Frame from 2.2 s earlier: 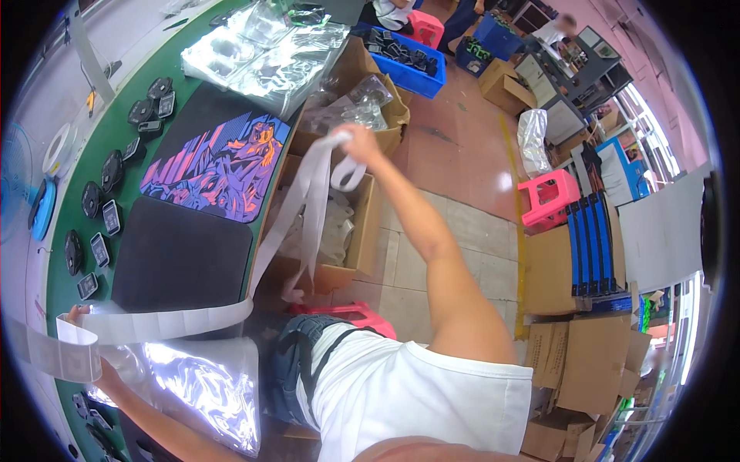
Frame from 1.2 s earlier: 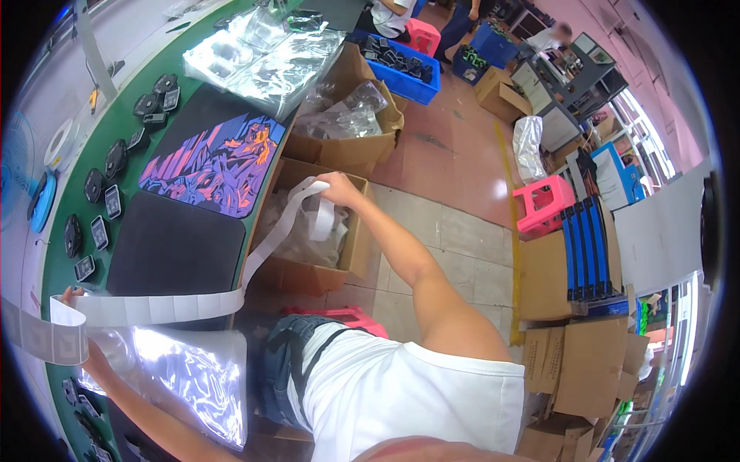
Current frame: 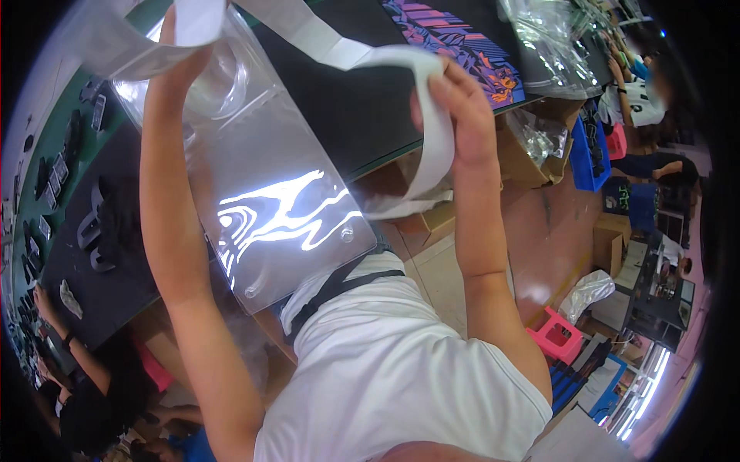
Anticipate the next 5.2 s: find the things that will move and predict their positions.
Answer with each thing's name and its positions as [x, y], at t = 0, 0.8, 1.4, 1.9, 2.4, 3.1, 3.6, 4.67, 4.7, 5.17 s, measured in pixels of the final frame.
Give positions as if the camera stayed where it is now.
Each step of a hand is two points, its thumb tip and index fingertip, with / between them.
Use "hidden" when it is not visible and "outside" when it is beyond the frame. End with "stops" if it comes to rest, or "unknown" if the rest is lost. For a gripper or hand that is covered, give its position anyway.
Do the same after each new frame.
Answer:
long white label backing strip: [387, 55] [394, 7] [397, 12] [493, 58] outside [292, 14] [295, 23] [331, 81] [331, 81] [333, 69]
left hand: outside [297, 16]/[307, 3] [270, 2]/[279, 18] [261, 9]/[251, 28] [286, 38]/[266, 34] [264, 10]/[233, 10] outside [312, 53]/[320, 15] [310, 48]/[317, 17] [313, 34]/[311, 32]
right hand: [426, 82]/[414, 79] outside outside [515, 23]/[534, 6] outside [302, 29]/[302, 31] [313, 45]/[311, 47] [329, 31]/[332, 59] [327, 34]/[332, 58] [353, 24]/[369, 20]

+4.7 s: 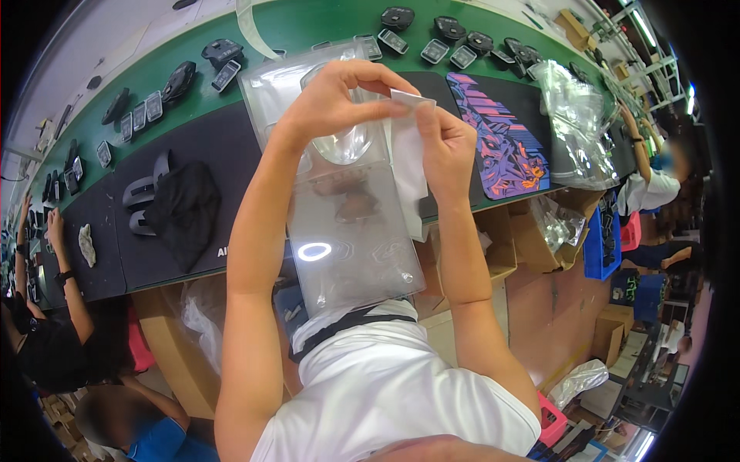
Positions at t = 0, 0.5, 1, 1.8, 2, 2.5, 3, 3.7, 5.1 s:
long white label backing strip: [407, 144] [410, 136] [443, 95] [442, 101] [440, 102] [441, 103] [435, 98] [428, 70] [435, 137]
clear plastic clamshell package: [341, 173] [341, 173] [341, 173] [341, 173] [341, 173] [341, 173] [341, 173] [328, 127] [333, 133]
white square sticker tag: [413, 100] [419, 103] [366, 210] [368, 204] [366, 205] [358, 206] [361, 206] [358, 145] hidden
left hand: [400, 115]/[409, 91] [403, 104]/[399, 100] [406, 77]/[422, 52] [410, 84]/[422, 59] [408, 85]/[421, 59] [412, 88]/[425, 58] [407, 82]/[423, 64] outside [420, 69]/[417, 73]
right hand: [414, 107]/[411, 126] [434, 105]/[446, 105] [376, 197]/[384, 195] [377, 190]/[386, 190] [377, 191]/[387, 191] [384, 302]/[366, 216] [416, 264]/[402, 259] [352, 130]/[381, 93] [463, 83]/[473, 89]

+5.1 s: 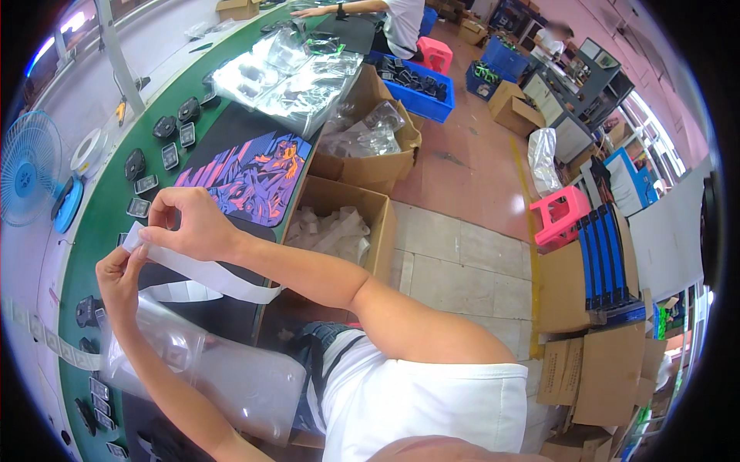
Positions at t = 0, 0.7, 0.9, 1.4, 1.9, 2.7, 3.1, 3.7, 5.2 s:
long white label backing strip: [191, 268] [174, 231] [164, 238] [180, 211] [163, 260] [181, 231] [184, 231] [172, 217] [155, 241]
clear plastic clamshell package: [249, 387] [249, 387] [249, 387] [249, 387] [249, 387] [249, 387] [249, 387] [246, 367] [185, 315]
white square sticker tag: hidden [176, 351] [176, 352] [187, 330] [174, 356] hidden hidden hidden hidden
white square sticker tag: [134, 238] [218, 348] [228, 365] [236, 365] [238, 365] [236, 359] [235, 356] [235, 346] hidden
left hand: [141, 244]/[145, 245] [98, 216]/[144, 200] [87, 228]/[134, 202] [112, 158]/[134, 216] [79, 255]/[125, 220] [113, 211]/[150, 198] [118, 209]/[153, 199] [114, 200]/[142, 197] [128, 223]/[113, 202]
right hand: [148, 235]/[159, 223] [218, 333]/[225, 326] [229, 359]/[234, 351] [239, 360]/[240, 349] [240, 361]/[243, 351] [265, 375]/[227, 365] [318, 376]/[260, 372] [251, 339]/[228, 345] [209, 325]/[188, 288]

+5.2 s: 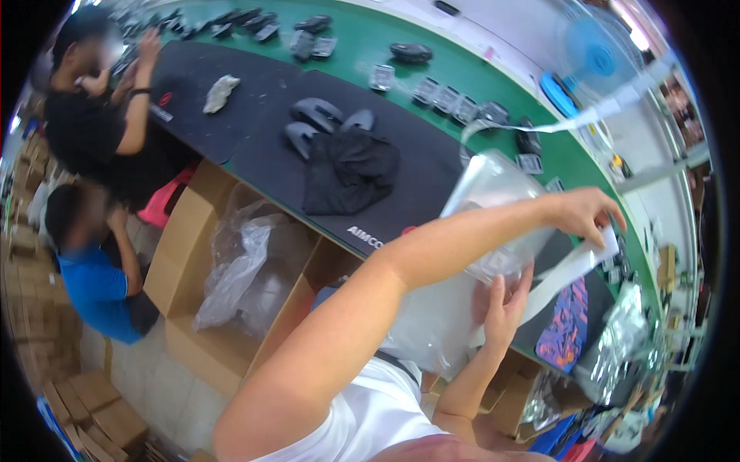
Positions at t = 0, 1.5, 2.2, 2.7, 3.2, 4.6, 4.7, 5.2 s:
long white label backing strip: [582, 261] [573, 283] [571, 285] [572, 286] [574, 283] [595, 280] [589, 282] [550, 357]
clear plastic clamshell package: [434, 318] [434, 318] [434, 318] [434, 318] [434, 318] [472, 252] [473, 248] [495, 203]
white square sticker tag: hidden [466, 315] [455, 306] [456, 305] [455, 298] [490, 258] [488, 260] [481, 260]
left hand: [604, 245]/[616, 230] [617, 257]/[597, 261] [629, 259]/[603, 253] [633, 259]/[603, 257] [630, 254]/[599, 252] [625, 237]/[611, 243] [623, 248]/[602, 248] [596, 383]/[603, 328]
right hand: [496, 277]/[522, 258] [477, 318]/[482, 325] [466, 307]/[470, 309] [467, 307]/[470, 308] [467, 299]/[480, 294] [477, 273]/[524, 250] [478, 267]/[525, 250] [480, 256]/[511, 233]

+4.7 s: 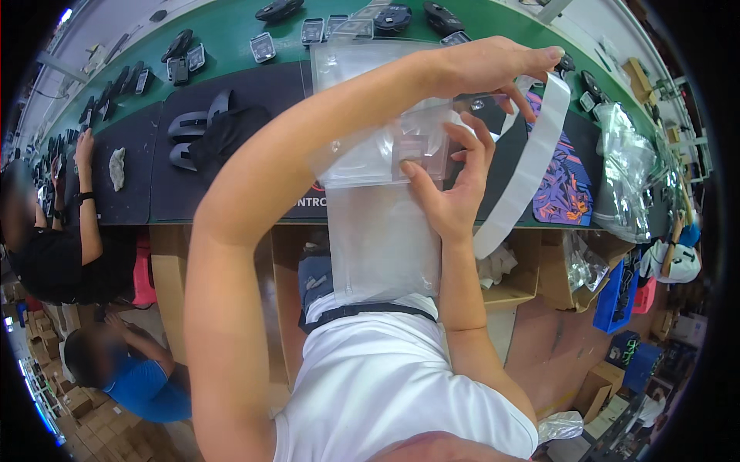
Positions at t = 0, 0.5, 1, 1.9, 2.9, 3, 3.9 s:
long white label backing strip: [550, 121] [542, 235] [536, 122] [515, 134] [527, 131] [536, 138] [523, 134]
clear plastic clamshell package: [387, 150] [391, 92] [386, 152] [383, 144] hidden hidden hidden
white square sticker tag: hidden hidden hidden [538, 108] [404, 216] [404, 216] [398, 211]
left hand: [565, 58]/[547, 76] [619, 251]/[598, 171] [549, 86]/[543, 87] [529, 119]/[507, 110] [560, 55]/[528, 86] [609, 88]/[543, 96] [582, 57]/[530, 93]
right hand: [403, 168]/[448, 121] [401, 154]/[430, 112] [398, 157]/[433, 111] [553, 116]/[555, 116] [418, 208]/[426, 211] [418, 207]/[426, 210] [414, 202]/[424, 200]

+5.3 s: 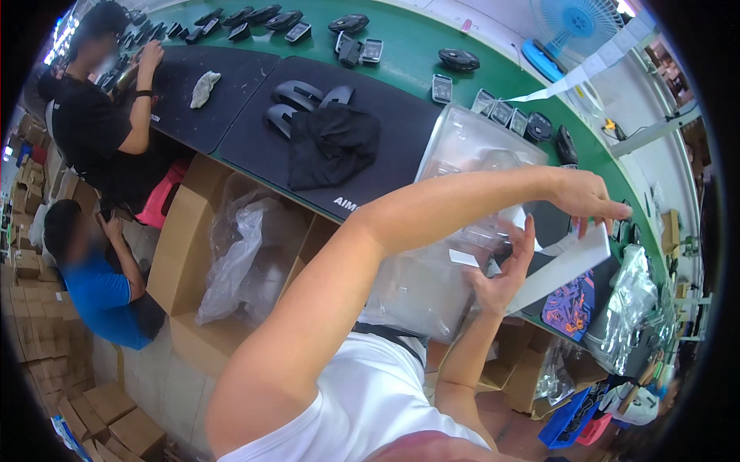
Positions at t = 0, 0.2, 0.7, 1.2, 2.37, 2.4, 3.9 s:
long white label backing strip: [582, 254] [582, 306] [594, 289] [574, 228] [564, 229] [564, 229] [570, 255]
clear plastic clamshell package: [439, 266] [468, 243] [473, 229] [487, 230] [462, 210] [461, 210] hidden
white square sticker tag: [464, 258] hidden hidden hidden [468, 225] [468, 225] hidden
left hand: [627, 213]/[601, 235] [652, 275]/[616, 291] [634, 277]/[630, 249] [612, 221]/[628, 205] [598, 230]/[582, 216] [596, 232]/[583, 218] [629, 217]/[586, 219]
right hand: [461, 258]/[524, 218] [476, 249]/[531, 223] [487, 242]/[532, 219] [547, 284]/[559, 270] [593, 237]/[597, 238] [593, 237]/[597, 237] [463, 281]/[470, 283]

